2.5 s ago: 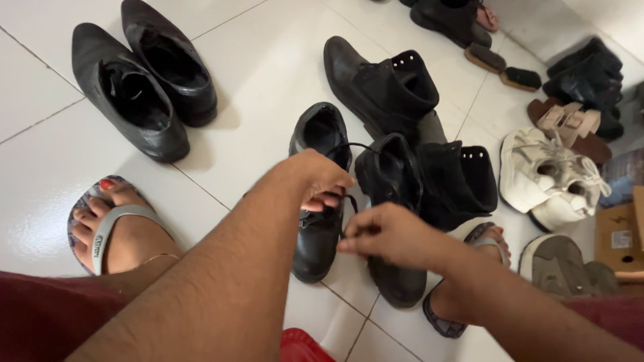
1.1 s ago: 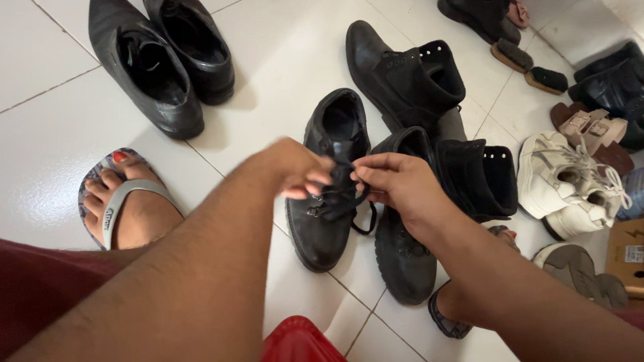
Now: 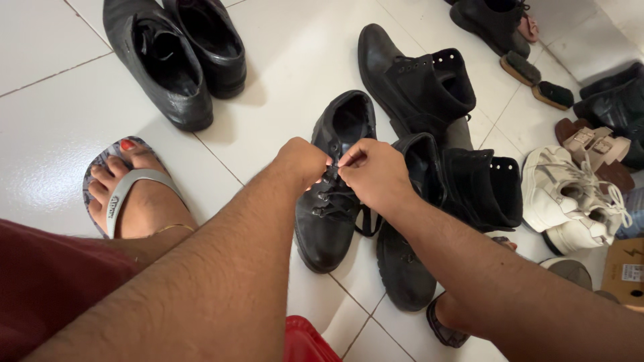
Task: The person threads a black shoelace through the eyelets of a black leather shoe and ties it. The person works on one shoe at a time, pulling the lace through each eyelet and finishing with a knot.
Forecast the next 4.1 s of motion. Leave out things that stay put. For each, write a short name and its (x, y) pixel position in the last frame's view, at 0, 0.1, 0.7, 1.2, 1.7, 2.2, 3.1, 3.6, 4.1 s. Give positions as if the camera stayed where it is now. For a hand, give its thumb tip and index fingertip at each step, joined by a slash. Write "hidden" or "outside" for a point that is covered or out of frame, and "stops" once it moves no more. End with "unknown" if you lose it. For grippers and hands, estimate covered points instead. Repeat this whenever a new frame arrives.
black shoelace: (338, 191) (338, 189) (334, 181) (334, 194) (339, 187) (336, 166) (336, 149) (334, 169) (330, 179)
left hand: (327, 161)/(325, 170) (323, 161)/(327, 166) (329, 155)/(326, 170) (334, 160)/(333, 168) (329, 129)/(323, 150) (317, 75)/(327, 104) (292, 37)/(316, 51) (336, 153)/(332, 154) (317, 144)/(316, 149)
right hand: (342, 170)/(345, 167) (341, 168)/(344, 164) (332, 170)/(338, 151) (339, 161)/(344, 145) (331, 159)/(338, 152) (336, 115)/(338, 112) (329, 145)/(330, 146) (333, 132)/(336, 136) (346, 185)/(347, 173)

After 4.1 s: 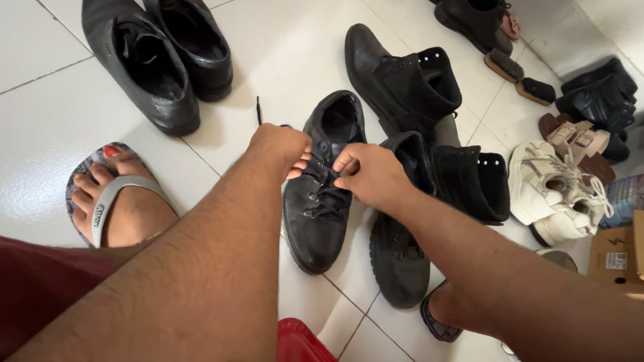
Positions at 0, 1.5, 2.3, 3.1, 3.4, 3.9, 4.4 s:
black shoelace: (322, 179) (312, 165) (335, 126) (368, 163) (365, 169) (349, 189) (352, 184)
left hand: (308, 144)/(307, 149) (263, 103)/(273, 100) outside (420, 105)/(395, 119) (388, 100)/(373, 116) (384, 142)/(361, 145) (365, 165)/(356, 167)
right hand: (338, 185)/(339, 173) (357, 184)/(353, 182) (398, 127)/(391, 126) (433, 93)/(429, 83) (376, 137)/(378, 128) (360, 179)/(354, 173) (390, 180)/(383, 182)

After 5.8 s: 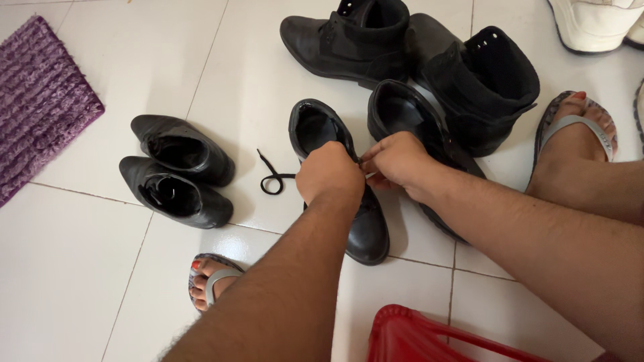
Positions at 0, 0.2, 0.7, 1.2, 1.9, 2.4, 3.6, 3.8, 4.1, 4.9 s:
black shoelace: (294, 177) (294, 177) (294, 179) (302, 183) (343, 194) (348, 199) (343, 194) stops
black leather shoe with metal eyelets: (338, 182) (339, 182) (343, 184) (347, 195) stops
left hand: (355, 171)/(344, 171) (356, 169)/(345, 169) (351, 179)/(342, 174) (366, 161)/(358, 150) (348, 123)/(355, 128) (328, 190)/(334, 186) (325, 209)/(321, 205) (320, 209)/(323, 206) (321, 208)/(326, 202) (319, 199)/(311, 183)
right hand: (366, 166)/(361, 162) (365, 159)/(362, 159) (372, 156)/(371, 162) (369, 169)/(366, 171) (372, 155)/(367, 150) (374, 201)/(381, 179) (372, 184)/(373, 168) (373, 162)/(377, 160) (387, 145)/(392, 145) (366, 177)/(369, 173)

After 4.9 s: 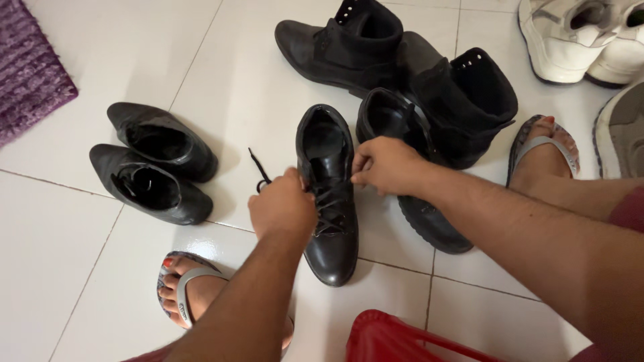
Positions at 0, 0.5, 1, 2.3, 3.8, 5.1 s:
black shoelace: (328, 196) (323, 196) (331, 205) (326, 204) (326, 206) (288, 180)
left hand: (306, 199)/(298, 184) (283, 189)/(284, 184) (365, 179)/(351, 161) (303, 179)/(299, 188) (290, 183)/(290, 187) (162, 84)/(179, 71)
right hand: (353, 181)/(356, 177) (365, 179)/(364, 174) (357, 138)/(352, 135) (334, 121)/(329, 129) (321, 147)/(317, 149) (332, 119)/(330, 126)

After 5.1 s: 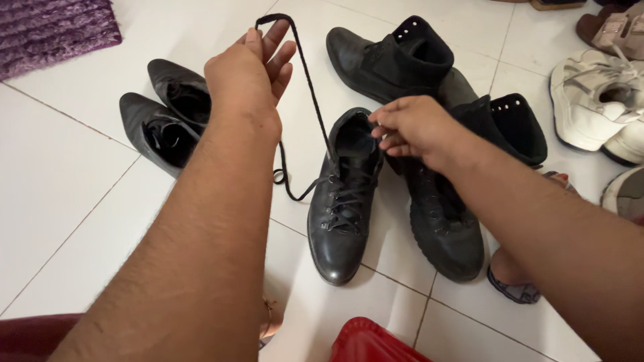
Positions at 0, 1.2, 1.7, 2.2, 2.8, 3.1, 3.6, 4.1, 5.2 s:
black shoelace: (330, 156) (339, 183) (336, 179) (325, 160) (351, 162) (350, 168) (355, 163) (351, 190) (363, 184)
left hand: (249, 31)/(263, 26) (308, 154)/(308, 169) (268, 127)/(276, 135) (283, 35)/(293, 45) (369, 98)/(372, 127) (352, 105)/(343, 116) (369, 108)/(363, 108) (357, 164)/(354, 162) (368, 164)/(369, 165)
right hand: (378, 114)/(372, 120) (369, 80)/(362, 67) (375, 101)/(364, 110) (372, 103)/(362, 117) (406, 97)/(389, 85) (386, 106)/(375, 113) (380, 132)/(369, 138) (395, 148)/(390, 156) (384, 166)/(386, 170)

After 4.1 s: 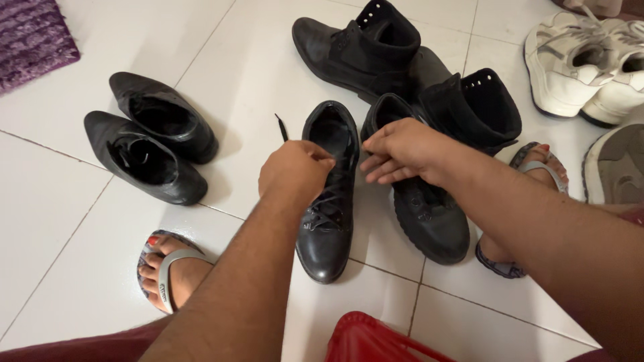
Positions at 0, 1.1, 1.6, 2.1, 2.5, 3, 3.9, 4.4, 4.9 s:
black shoelace: (327, 191) (340, 183) (325, 175) (326, 172) (324, 181) stops
left hand: (330, 164)/(327, 162) (342, 163)/(344, 164) (289, 150)/(294, 155) (283, 157)/(282, 157) (293, 176)/(289, 153) (291, 171)/(299, 148) (290, 157)/(286, 160) (288, 161)/(283, 167) (285, 160)/(272, 172)
right hand: (368, 143)/(365, 152) (358, 162)/(361, 166) (401, 97)/(400, 111) (416, 82)/(413, 89) (363, 170)/(366, 163) (415, 115)/(410, 119) (370, 156)/(367, 156) (370, 152)/(370, 152) (380, 144)/(386, 143)

